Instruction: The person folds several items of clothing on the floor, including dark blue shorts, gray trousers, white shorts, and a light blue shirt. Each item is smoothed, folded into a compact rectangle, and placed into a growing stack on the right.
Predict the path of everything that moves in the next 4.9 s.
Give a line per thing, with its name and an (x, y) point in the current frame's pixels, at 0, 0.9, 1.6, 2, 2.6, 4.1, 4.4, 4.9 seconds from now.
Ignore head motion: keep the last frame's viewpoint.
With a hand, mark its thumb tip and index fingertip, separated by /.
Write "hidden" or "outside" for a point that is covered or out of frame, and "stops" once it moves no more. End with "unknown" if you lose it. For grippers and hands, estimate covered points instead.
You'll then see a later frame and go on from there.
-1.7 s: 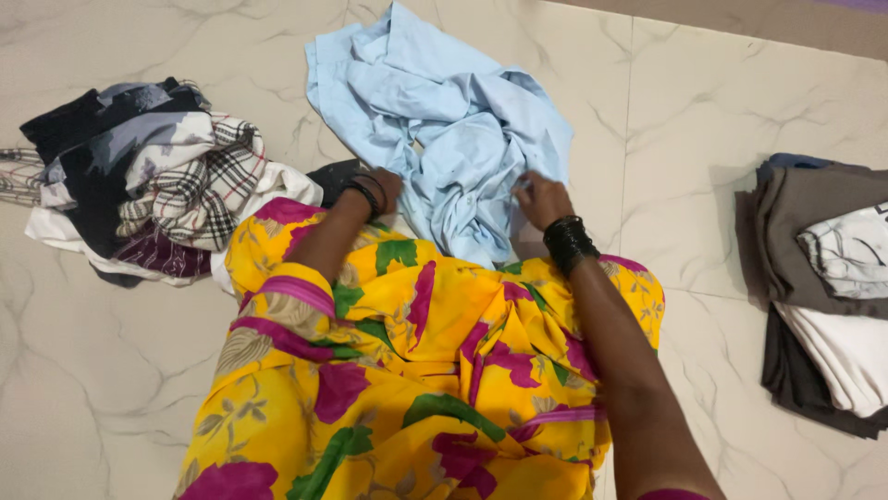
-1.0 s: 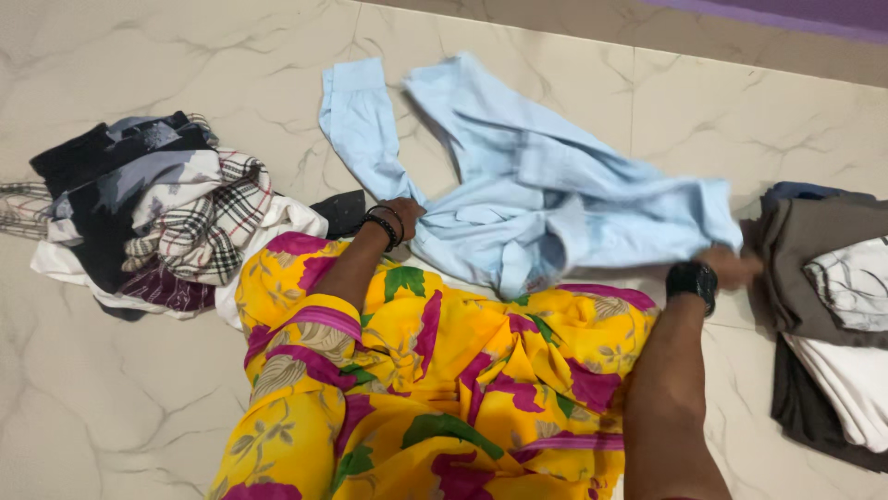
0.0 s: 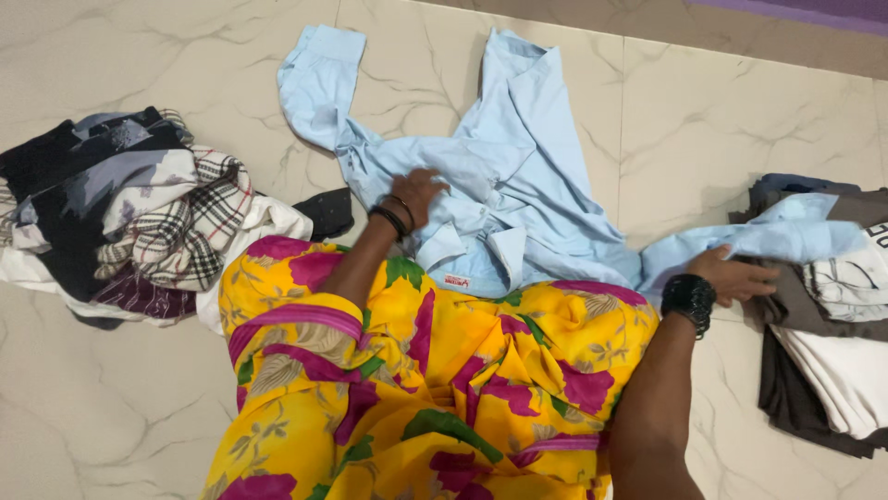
light blue shirt: (506, 194) (502, 186) (520, 191) (507, 188) (512, 175) (486, 167) (489, 166) (505, 170)
left hand: (420, 210)/(443, 189) (385, 177)/(396, 177) (363, 182)/(384, 177) (382, 163)/(394, 150) (361, 167)/(388, 123) (383, 217)/(404, 203) (420, 259)/(438, 257) (428, 276)/(429, 281)
right hand: (708, 237)/(761, 245) (596, 199)/(622, 187) (619, 207)/(645, 190) (588, 194)/(601, 199) (574, 151)/(595, 129) (621, 249)/(630, 234) (634, 240)/(663, 225) (686, 245)/(718, 230)

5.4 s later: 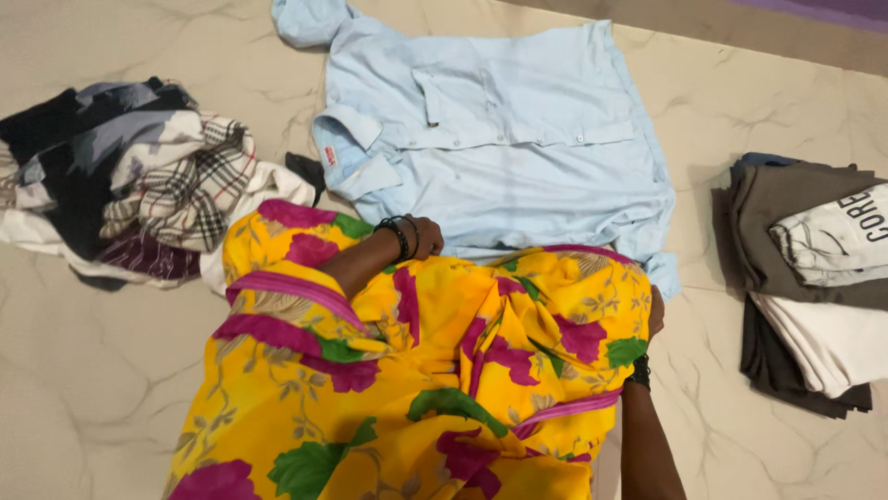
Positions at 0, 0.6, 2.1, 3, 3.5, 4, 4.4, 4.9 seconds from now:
light blue shirt: (493, 143) (494, 145) (485, 148) (455, 126) (472, 120) (472, 125) (504, 184) (500, 189)
left hand: (424, 253)/(431, 257) (422, 198)/(454, 187) (345, 209)/(362, 212) (303, 155)/(330, 143) (306, 185)/(329, 183) (306, 197)/(322, 191) (317, 188)/(340, 200) (389, 148)/(421, 135)
right hand: (622, 290)/(650, 281) (713, 269)/(709, 253) (854, 286)/(835, 275) (585, 117)/(588, 80) (607, 242)/(602, 208) (621, 219)/(618, 207) (693, 286)/(697, 279) (630, 260)/(653, 242)

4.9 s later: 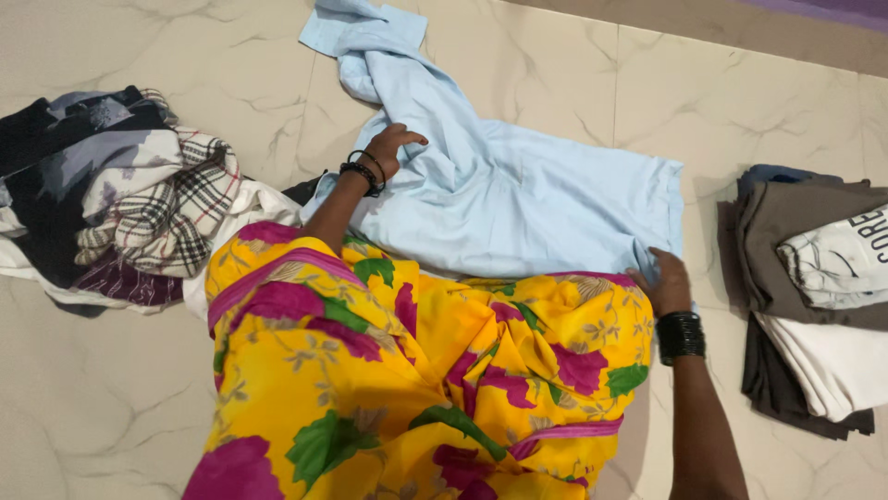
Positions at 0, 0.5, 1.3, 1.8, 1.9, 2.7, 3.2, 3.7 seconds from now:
light blue shirt: (499, 199) (497, 193) (498, 190) (502, 187) (504, 189) (491, 173) (492, 183) (492, 183)
left hand: (387, 158)/(419, 144) (394, 146)/(411, 128) (394, 130)/(408, 110) (400, 87)/(423, 86) (392, 70)/(418, 64) (381, 84)/(394, 85) (380, 85)/(394, 82) (357, 123)/(371, 131)
right hand: (631, 269)/(654, 251) (657, 248)/(661, 245) (608, 248)/(629, 231) (608, 246)/(626, 231) (613, 244)/(629, 233) (624, 187)/(638, 170) (616, 172)/(643, 148) (525, 204)/(540, 165)

